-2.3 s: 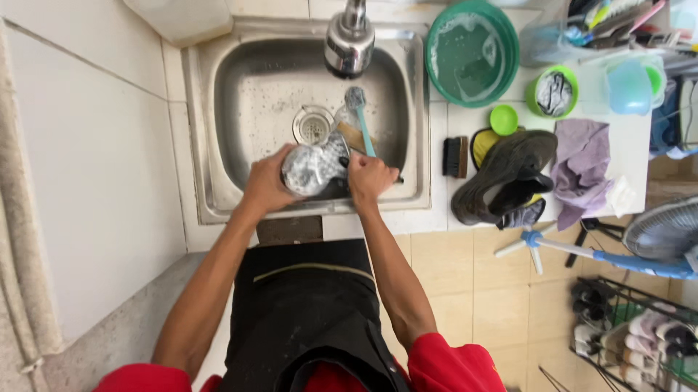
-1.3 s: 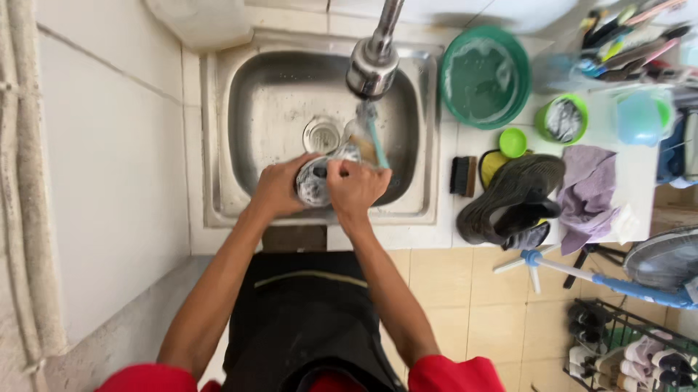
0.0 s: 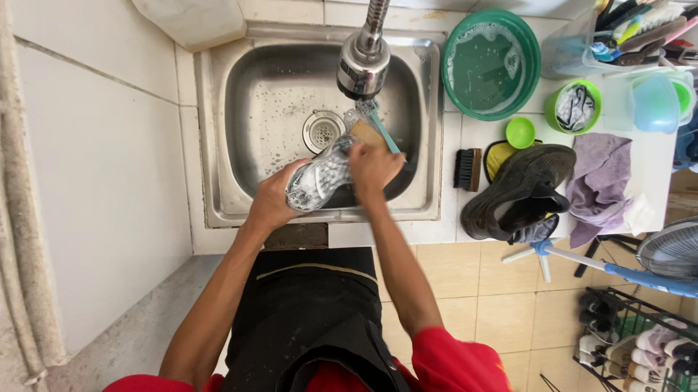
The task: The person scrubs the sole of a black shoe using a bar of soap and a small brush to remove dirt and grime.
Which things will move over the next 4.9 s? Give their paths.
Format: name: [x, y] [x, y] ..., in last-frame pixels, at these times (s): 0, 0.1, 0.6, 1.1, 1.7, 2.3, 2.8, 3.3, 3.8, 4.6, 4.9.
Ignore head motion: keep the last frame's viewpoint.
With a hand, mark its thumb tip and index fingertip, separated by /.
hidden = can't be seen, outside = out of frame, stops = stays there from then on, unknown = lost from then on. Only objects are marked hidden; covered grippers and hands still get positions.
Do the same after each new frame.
small black-handled brush: [376, 160] [377, 157] [379, 142] [380, 152] [382, 163] [386, 165] [382, 166] [387, 162] [357, 168] [377, 157] [379, 169]
left hand: [319, 210]/[311, 164] [321, 207]/[311, 162] [315, 208]/[307, 168] [313, 208]/[304, 163] [315, 209]/[305, 158] [313, 206]/[298, 157] [314, 208]/[301, 157] [312, 213]/[303, 161] [318, 205]/[307, 160] [318, 200]/[310, 160] [314, 196]/[303, 159]
right hand: [364, 147]/[362, 162] [361, 144]/[362, 160] [367, 126]/[370, 143] [356, 146]/[360, 159] [370, 152]/[369, 167] [369, 158]/[370, 171] [368, 156]/[368, 168] [378, 141]/[387, 166] [343, 166]/[333, 158] [369, 151]/[363, 144] [367, 169]/[361, 161]

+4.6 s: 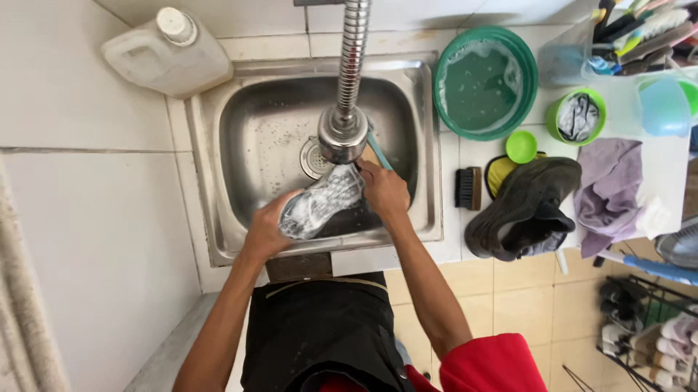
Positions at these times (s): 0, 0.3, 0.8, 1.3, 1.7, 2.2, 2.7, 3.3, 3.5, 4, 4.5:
small black-handled brush: [374, 182] [378, 192] [365, 184] [377, 190] [368, 183] [374, 181] [371, 185] [361, 182] [382, 207] [360, 178] [376, 177]
left hand: [317, 233]/[306, 194] [312, 230]/[299, 194] [308, 226]/[300, 190] [309, 229]/[300, 193] [306, 228]/[299, 192] [308, 230]/[299, 194] [305, 231]/[297, 191] [307, 238]/[300, 197] [304, 235]/[295, 194] stops
right hand: [364, 177]/[359, 170] [365, 194]/[358, 185] [354, 177]/[351, 174] [370, 193]/[362, 190] [358, 176]/[358, 179] [359, 170]/[359, 166] [358, 179]/[356, 178] [355, 178]/[348, 170] [369, 209]/[361, 201] [352, 174]/[343, 165] [363, 176]/[357, 171]

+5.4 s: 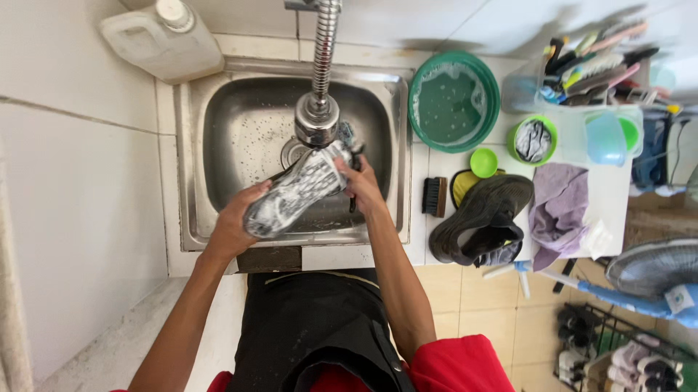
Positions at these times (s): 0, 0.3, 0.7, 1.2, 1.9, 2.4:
soapy black shoe: [299, 192] [311, 187] [293, 183] [310, 186] [329, 180] [318, 176]
small black-handled brush: [354, 183] [336, 161] [342, 165] [338, 168] [359, 166] [357, 170]
left hand: [283, 235]/[269, 195] [292, 175]/[291, 139] [269, 142]/[292, 140] [291, 146]/[311, 150] [321, 150]/[335, 145] [300, 138]/[316, 120]
right hand: [333, 160]/[342, 159] [307, 184]/[305, 155] [331, 164]/[328, 168] [330, 163]/[323, 150] [355, 168]/[349, 152] [350, 170]/[339, 156]

